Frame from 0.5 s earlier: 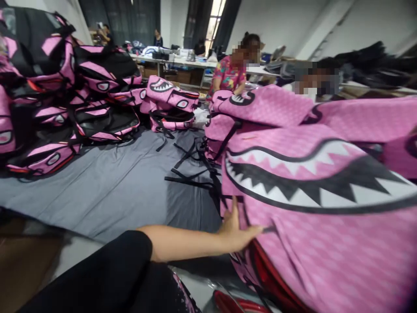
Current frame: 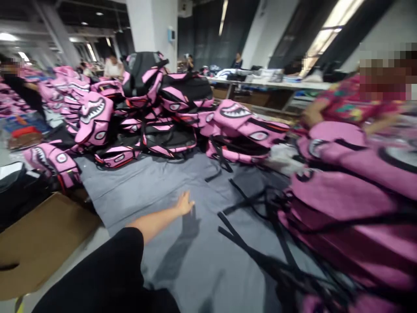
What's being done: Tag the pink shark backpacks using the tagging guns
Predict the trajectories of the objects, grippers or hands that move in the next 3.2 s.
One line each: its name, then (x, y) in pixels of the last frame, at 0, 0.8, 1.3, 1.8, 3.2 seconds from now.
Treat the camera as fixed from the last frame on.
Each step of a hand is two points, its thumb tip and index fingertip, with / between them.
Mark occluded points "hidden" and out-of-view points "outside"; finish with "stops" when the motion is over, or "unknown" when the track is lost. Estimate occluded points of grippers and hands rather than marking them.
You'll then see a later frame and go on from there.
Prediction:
yellow tagging gun: hidden (153, 151) (165, 176) (165, 252) (212, 284)
pink and black shark backpack: (169, 141) (156, 126) (161, 141) (184, 203) (175, 258)
pink and black shark backpack: hidden (143, 119) (138, 125) (133, 152) (136, 169)
left hand: (193, 201)/(189, 192) (140, 129)/(141, 117) (138, 141)/(140, 138) (127, 174)/(133, 170) (124, 234)/(120, 225)

